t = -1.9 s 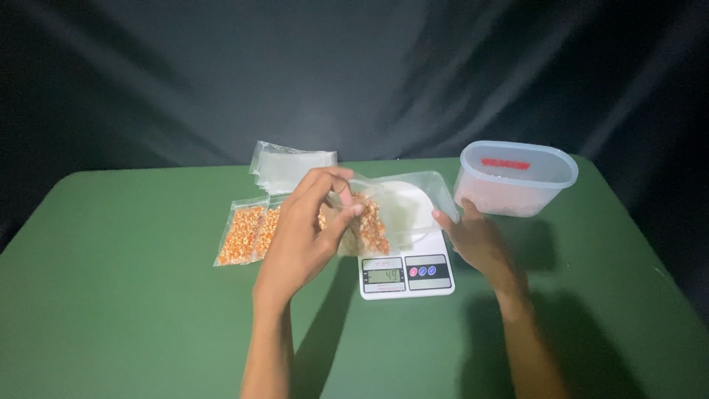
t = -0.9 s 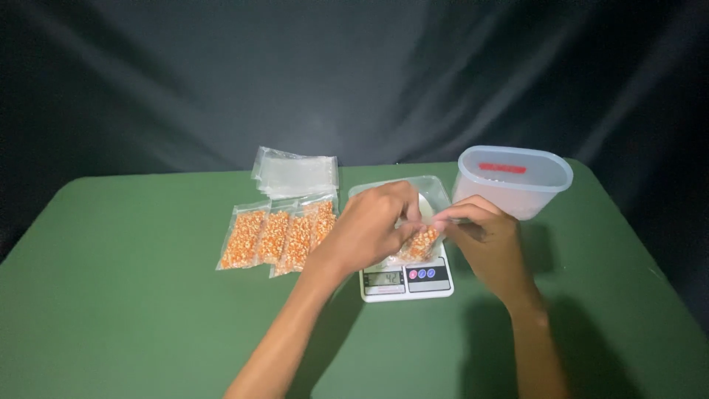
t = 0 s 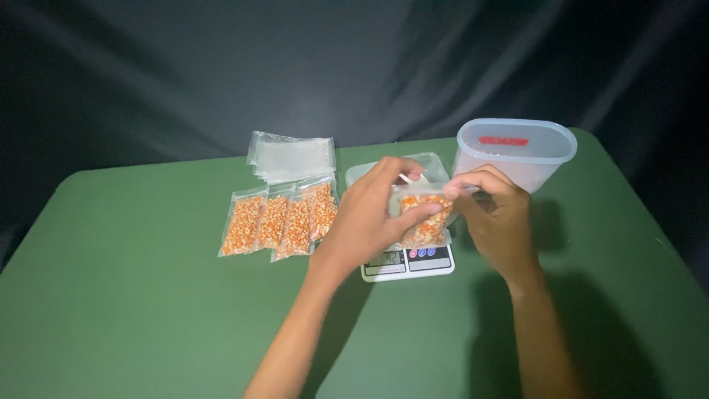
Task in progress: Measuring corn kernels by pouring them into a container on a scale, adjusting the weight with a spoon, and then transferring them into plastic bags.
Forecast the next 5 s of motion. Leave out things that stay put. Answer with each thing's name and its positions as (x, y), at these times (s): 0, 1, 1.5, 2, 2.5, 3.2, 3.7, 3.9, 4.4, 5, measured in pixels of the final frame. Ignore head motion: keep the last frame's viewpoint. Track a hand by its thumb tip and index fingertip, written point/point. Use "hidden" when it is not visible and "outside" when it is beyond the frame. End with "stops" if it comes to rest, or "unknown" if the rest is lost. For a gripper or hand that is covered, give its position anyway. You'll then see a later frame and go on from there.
clear rectangular plastic tray: (401, 177) (401, 177) (401, 177) (401, 177) (401, 177) (382, 187) stops
zip bag of corn kernels: (423, 219) (239, 265) (250, 280) (240, 268) stops
oval plastic tub with red label: (513, 154) (513, 154) (513, 154) (513, 154) (513, 154) (511, 157) (513, 167) (507, 160) (503, 166) (495, 165)
left hand: (433, 215)/(419, 176) (226, 217)/(220, 214) (236, 206)/(244, 195) (354, 238)/(304, 188) (382, 236)/(354, 190) (368, 224)/(352, 210) (364, 223)/(346, 211) (364, 221)/(350, 200) (364, 221)/(349, 208) (359, 221)/(346, 187)
right hand: (447, 185)/(447, 188) (472, 190)/(461, 175) (514, 168)/(508, 198) (477, 194)/(592, 145) (500, 189)/(500, 206) (502, 173)/(518, 167) (507, 194)/(512, 196) (506, 173)/(518, 166) (487, 180)/(489, 179) (487, 150)/(486, 144)

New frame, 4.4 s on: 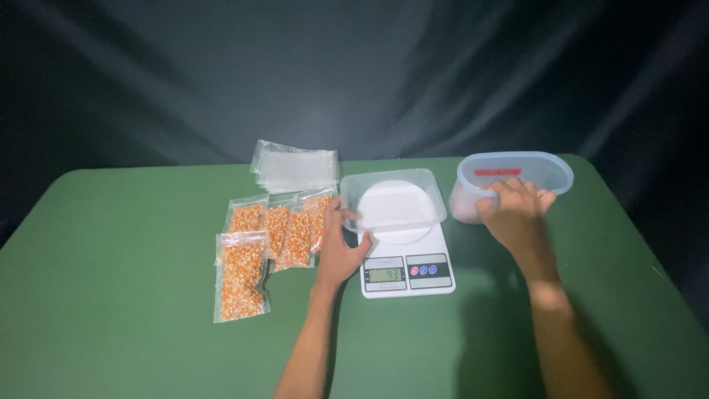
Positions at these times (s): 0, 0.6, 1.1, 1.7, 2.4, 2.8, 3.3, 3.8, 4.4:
left hand: (371, 233)/(355, 220) (365, 233)/(354, 198) (360, 225)/(339, 193) (372, 241)/(320, 190) (348, 229)/(312, 195) (341, 223)/(317, 193) (343, 221)/(330, 197) (346, 215)/(336, 193) (353, 215)/(347, 197)
right hand: (492, 199)/(494, 198) (493, 170)/(491, 165) (508, 147)/(505, 153) (484, 171)/(558, 118) (515, 157)/(501, 174) (538, 171)/(512, 188) (569, 186)/(537, 191) (565, 188)/(536, 184) (559, 190)/(531, 184)

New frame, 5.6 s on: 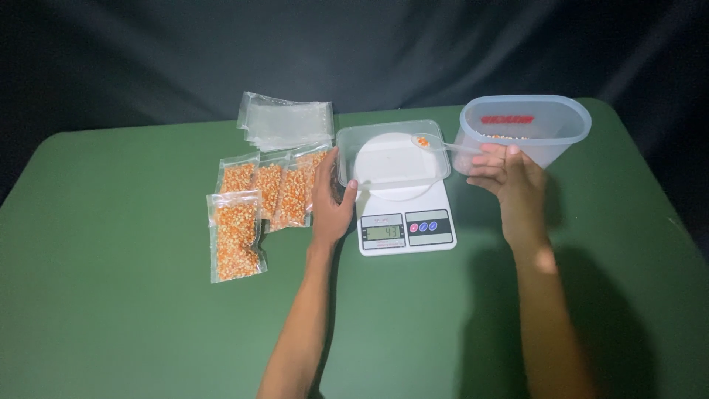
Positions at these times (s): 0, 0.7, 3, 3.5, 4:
clear plastic spoon: (450, 147) (443, 155) (433, 165) (439, 156) (521, 117)
right hand: (515, 145)/(482, 147) (502, 153)/(474, 155) (478, 161)/(456, 161) (496, 152)/(469, 153) (580, 144)/(548, 130)

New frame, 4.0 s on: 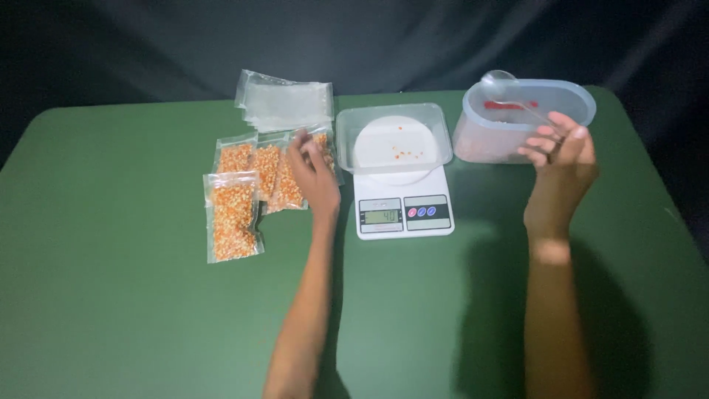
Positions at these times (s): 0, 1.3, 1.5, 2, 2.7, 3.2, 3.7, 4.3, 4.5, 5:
clear plastic spoon: (523, 102) (506, 125) (510, 127) (525, 123) (495, 107) (462, 115) (455, 122) (458, 125) (455, 125) (451, 124)
left hand: (310, 148)/(305, 133) (310, 158)/(321, 141) (312, 158)/(322, 141) (316, 153)/(327, 139) (319, 152)/(326, 134) (327, 150)/(327, 130) (338, 150)/(331, 130) (358, 152)/(347, 134) (354, 151)/(349, 137) (352, 151)/(351, 143)
right hand: (582, 130)/(550, 116) (539, 138)/(511, 140) (562, 122)/(529, 137) (604, 133)/(566, 133) (577, 113)/(539, 108) (535, 114)/(497, 115) (525, 117)/(491, 118) (527, 117)/(492, 121) (524, 118)/(488, 121) (515, 118)/(483, 122)

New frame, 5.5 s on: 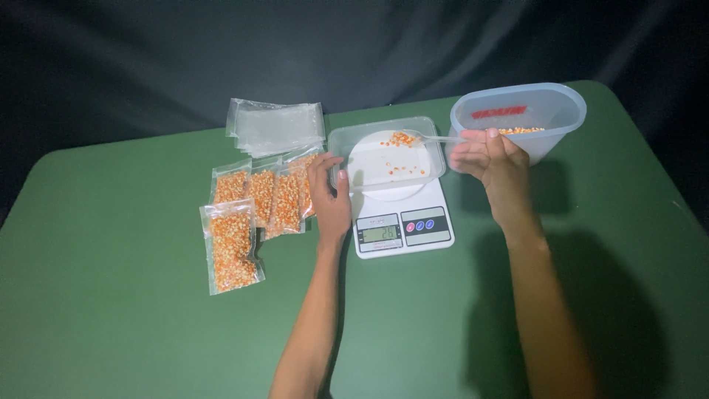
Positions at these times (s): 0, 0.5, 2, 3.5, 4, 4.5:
left hand: (342, 169)/(343, 162) (342, 170)/(342, 162) (355, 191)/(342, 165) (335, 174)/(339, 169) (340, 174)/(341, 173) (341, 172)/(342, 171)
right hand: (494, 128)/(464, 133) (496, 126)/(466, 133) (519, 144)/(511, 125) (500, 134)/(469, 138) (500, 138)/(468, 141) (494, 132)/(465, 136)

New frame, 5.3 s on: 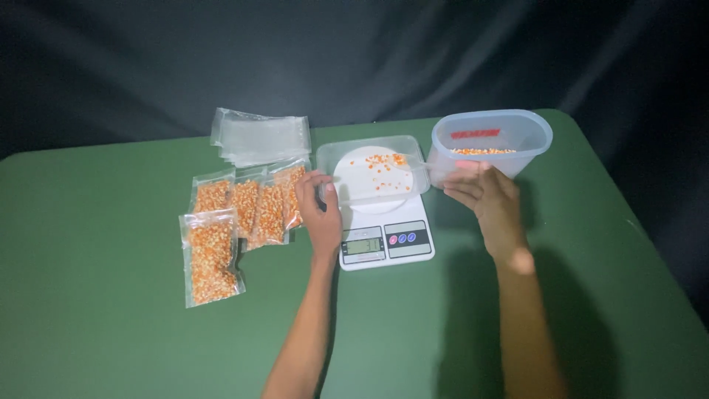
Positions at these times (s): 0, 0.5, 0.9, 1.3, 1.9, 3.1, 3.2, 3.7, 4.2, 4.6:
right hand: (486, 160)/(457, 162) (485, 157)/(456, 157) (481, 160)/(454, 162) (477, 155)/(451, 158) (473, 157)/(445, 160) (473, 159)/(445, 164) (472, 159)/(445, 165) (472, 159)/(444, 163) stops

